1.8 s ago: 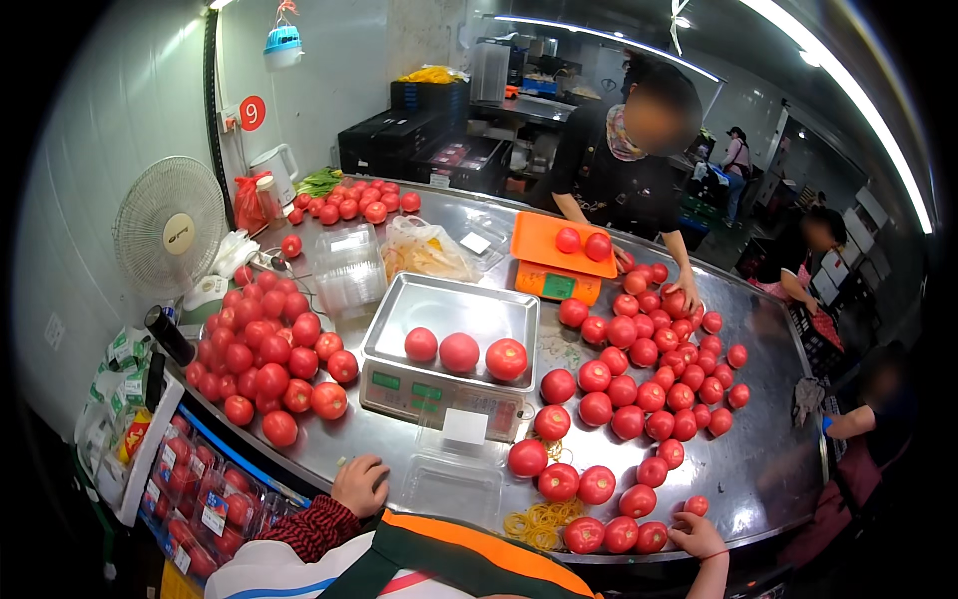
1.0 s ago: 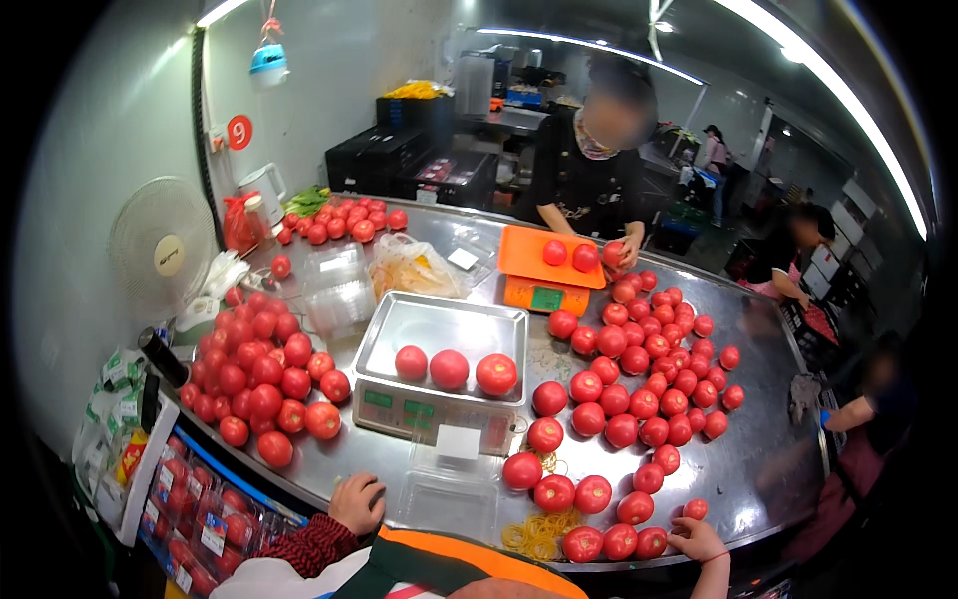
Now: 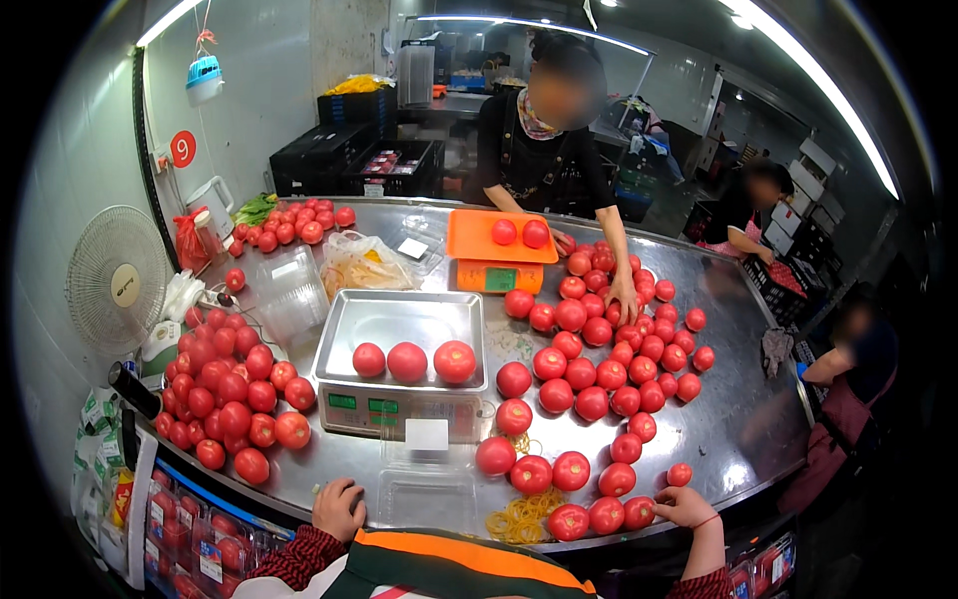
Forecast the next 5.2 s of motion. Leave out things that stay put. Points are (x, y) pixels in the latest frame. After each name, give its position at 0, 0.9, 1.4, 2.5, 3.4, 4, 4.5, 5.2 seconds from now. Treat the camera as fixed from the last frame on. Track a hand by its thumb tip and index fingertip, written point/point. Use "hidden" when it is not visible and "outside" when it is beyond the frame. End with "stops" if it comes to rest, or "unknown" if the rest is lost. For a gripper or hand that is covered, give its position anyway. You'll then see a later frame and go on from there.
right hand: (653, 512)/(657, 502) (652, 510)/(655, 498) (651, 510)/(658, 490) (645, 512)/(652, 495) (636, 505)/(643, 490) (638, 498)/(646, 486) (668, 505)/(670, 493) (450, 367)/(459, 334)

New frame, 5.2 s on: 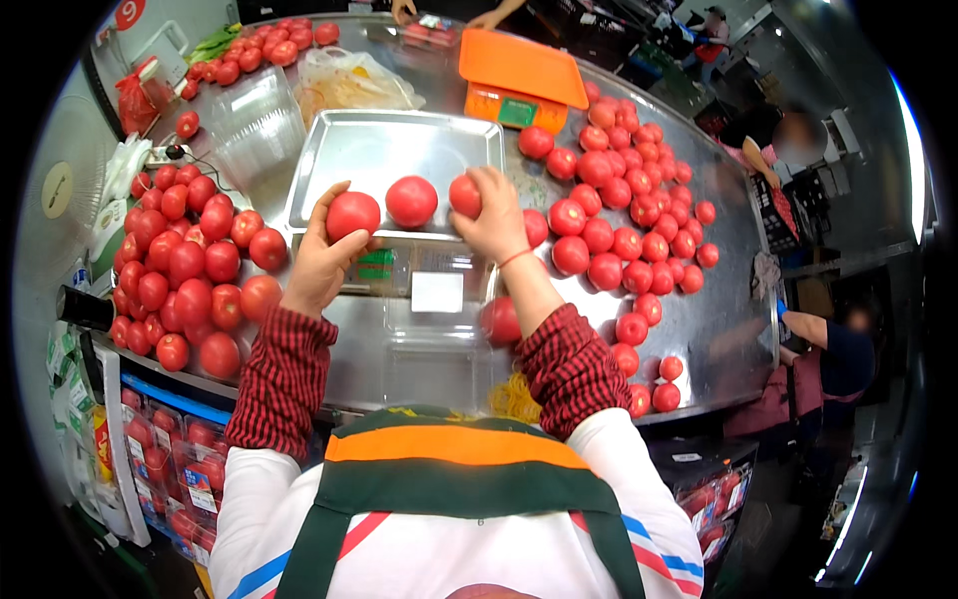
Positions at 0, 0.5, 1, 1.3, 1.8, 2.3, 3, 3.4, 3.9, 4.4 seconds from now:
red tomato: (352, 217) (382, 275) (409, 324) (424, 348) (406, 350) (390, 345) (369, 330) (404, 316) (462, 343) hidden
red tomato: (412, 201) (412, 201) (416, 223) (427, 382) (424, 387) (411, 387) (394, 311) (438, 316) (502, 354) hidden
red tomato: (469, 196) (465, 359) (465, 359) (465, 359) (465, 359) (455, 358) (439, 403) (453, 403) (489, 422) (530, 415)
clear plastic clamshell box: (436, 367) (436, 367) (436, 367) (436, 367) (433, 363) (421, 367) (395, 356) (421, 359) (469, 377) (465, 350)
yellow rubber band: hidden hidden hidden hidden hidden hidden hidden (502, 383) (525, 308) (469, 358)
left hand: (362, 229)/(351, 188) (432, 374)/(463, 358) (447, 380)/(453, 338) (432, 341)/(441, 323) (356, 279)/(379, 274) (386, 396)/(370, 368) (344, 345)/(399, 327) (366, 327)/(423, 327) (428, 347)/(469, 350) (433, 341)/(454, 338)
right hand: (458, 210)/(474, 171) (466, 335)/(461, 318) (400, 254)/(421, 195) (444, 413)/(424, 383) (478, 395)/(483, 366) (479, 398)/(477, 380) (496, 387)/(498, 383) (505, 377)/(509, 376) (543, 295)/(526, 276) (552, 400)/(561, 348)

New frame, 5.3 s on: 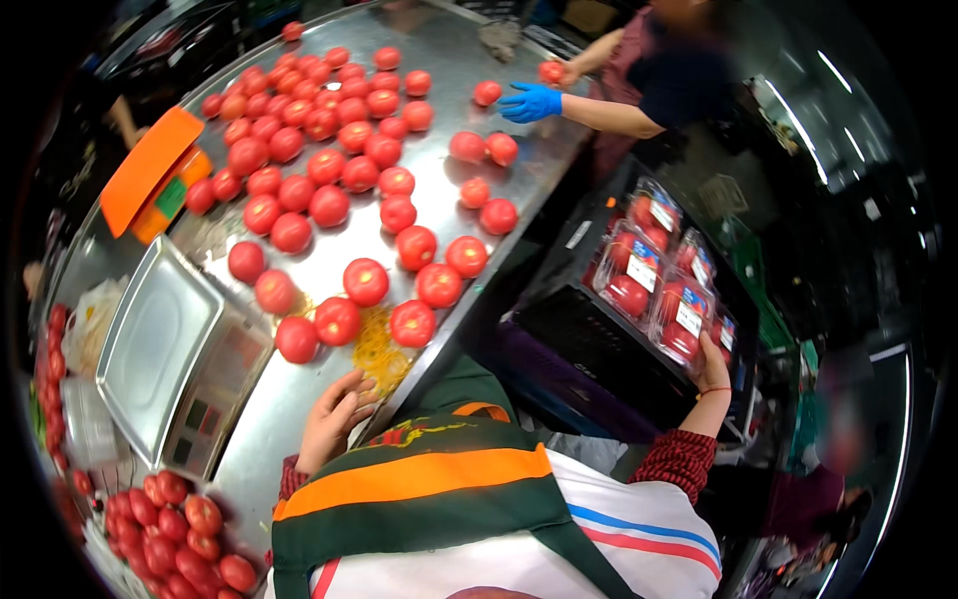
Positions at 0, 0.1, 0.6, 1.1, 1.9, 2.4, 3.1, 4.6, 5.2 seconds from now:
red tomato: (398, 213) (398, 213) (394, 212) (290, 312) (165, 351) stops
red tomato: (397, 184) (397, 184) (397, 184) (397, 184) (364, 179) (189, 401) (152, 403) stops
red tomato: (296, 338) (296, 338) (296, 338) (296, 338) (296, 338) (297, 346) (196, 308) (215, 281) (330, 226)
clear plastic clamshell box: hidden hidden hidden hidden hidden hidden hidden (108, 480) (271, 405)
left hand: (351, 394)/(358, 374) (349, 398)/(356, 377) (314, 412)/(314, 391) (305, 351)/(269, 308) (181, 361)/(160, 340) (192, 400)/(167, 384) (135, 417)/(116, 413) (151, 504)/(141, 494) (266, 457)/(250, 443)
right hand: (703, 332)/(692, 325) (687, 321)/(683, 321) (391, 220)/(404, 199) (287, 314)/(284, 289) (361, 184)/(359, 159) (307, 361)/(280, 339) (227, 303)/(207, 271) (226, 307)/(212, 257) (466, 181)/(474, 171)

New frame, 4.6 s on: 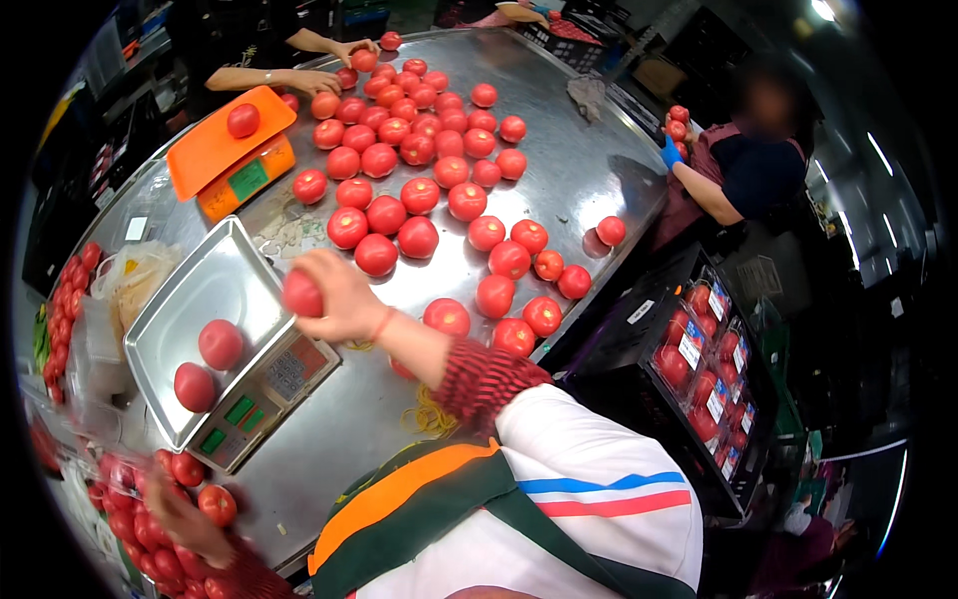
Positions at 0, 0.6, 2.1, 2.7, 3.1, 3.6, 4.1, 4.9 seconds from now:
red tomato: (304, 292) (430, 269) stops
small red tomato: (549, 265) (542, 263) (440, 293) (469, 262) (454, 246) stops
red tomato: (573, 280) (573, 280) (573, 280) (573, 280) (540, 287) (484, 297) (404, 313) (353, 439)
clear plastic clamshell box: (127, 457) (332, 425) stops
left hand: (164, 485)/(155, 472) (305, 466)/(292, 450) (296, 420)/(286, 400) (260, 440)/(247, 428) (283, 440)/(282, 430) (294, 441)/(293, 432) (212, 392)/(165, 383) (371, 448)/(375, 417)
right hand: (302, 317)/(298, 264) (549, 242)/(556, 233) (425, 314)/(437, 271) (457, 277)/(477, 238) (549, 211)/(559, 201) (555, 279)/(568, 267) (431, 261)/(396, 278) (364, 417)/(337, 393)

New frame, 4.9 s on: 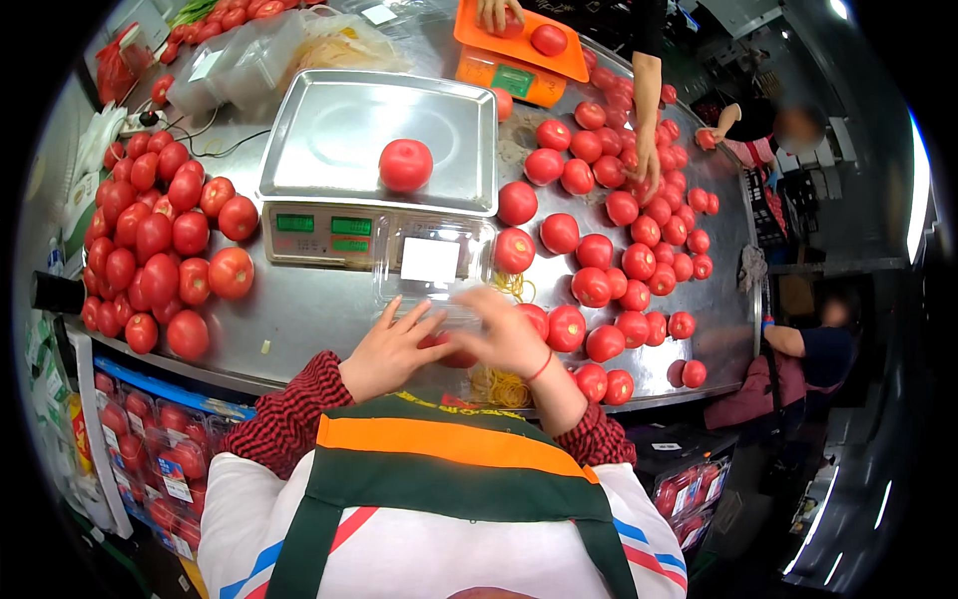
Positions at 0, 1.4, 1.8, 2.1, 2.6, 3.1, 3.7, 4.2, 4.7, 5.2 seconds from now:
red tomato: (406, 166) (406, 166) (410, 373) hidden hidden hidden hidden hidden hidden hidden
red tomato: hidden (396, 336) (383, 325) (374, 282) (409, 400) (438, 412) (421, 404) hidden hidden hidden
red tomato: (458, 349) (458, 349) (441, 337) (439, 338) (409, 331) (481, 351) (511, 353) hidden hidden hidden
clear plastic clamshell box: (427, 332) (423, 348) (407, 349) (398, 323) (396, 358) (448, 370) (428, 363) (683, 437) (680, 567) (685, 566)
yellow rubber band: hidden hidden hidden hidden (474, 355) (470, 362) (462, 377) hidden hidden hidden
left hand: (421, 359)/(455, 342) (358, 268)/(385, 264) (368, 366)/(355, 334) (346, 343)/(373, 309) (330, 317)/(381, 312) (414, 317)/(456, 321) (397, 386)/(429, 349) (538, 417)/(559, 355) (483, 376)/(490, 363) (467, 381)/(480, 369)
right hand: (457, 335)/(457, 297) (477, 375)/(481, 347) (462, 389)/(461, 366) (420, 404)/(430, 393) (482, 351)/(484, 349) (463, 337)/(466, 322) (565, 458)/(523, 402) (653, 468)/(667, 426) (676, 583)/(670, 580) (670, 386)/(697, 374)

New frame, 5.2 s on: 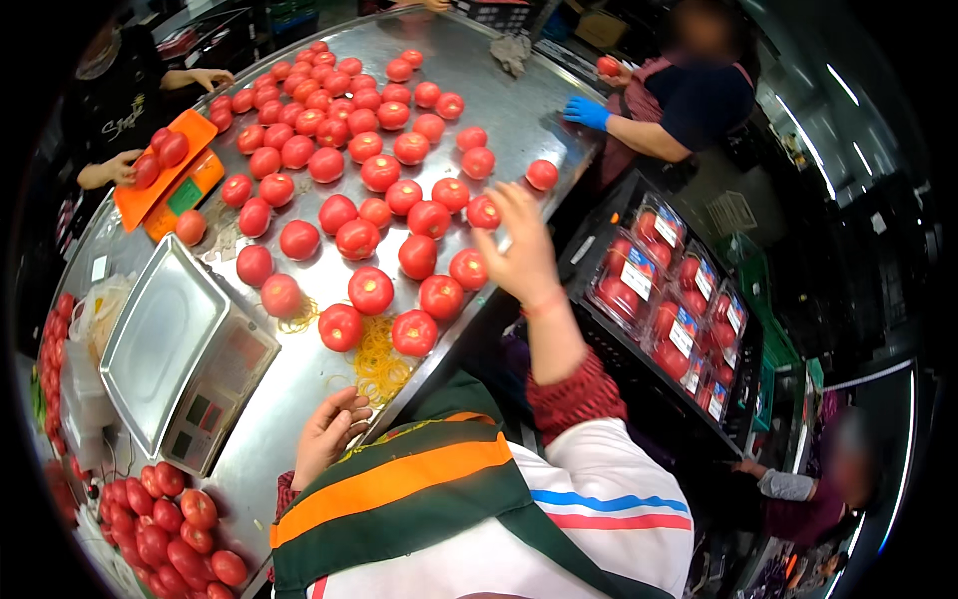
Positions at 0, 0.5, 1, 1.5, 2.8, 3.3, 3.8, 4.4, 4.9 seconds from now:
red tomato: (484, 213) (452, 216) (173, 334) (166, 323) stops
red tomato: (403, 196) (403, 196) (408, 200) (376, 206) (157, 382) (159, 380) (158, 383) (157, 382) hidden
left hand: (346, 412)/(352, 391) (293, 396)/(291, 372) (184, 339)/(161, 311) (216, 321)/(188, 284) (169, 376)/(143, 366) stops
right hand: (487, 227)/(494, 191) (450, 206)/(460, 202) (414, 215)/(409, 183) (381, 201)/(374, 204) (335, 350)/(319, 311) (326, 324)/(321, 302) (325, 326)/(320, 301) (459, 269)/(470, 244) (455, 260)/(454, 248)

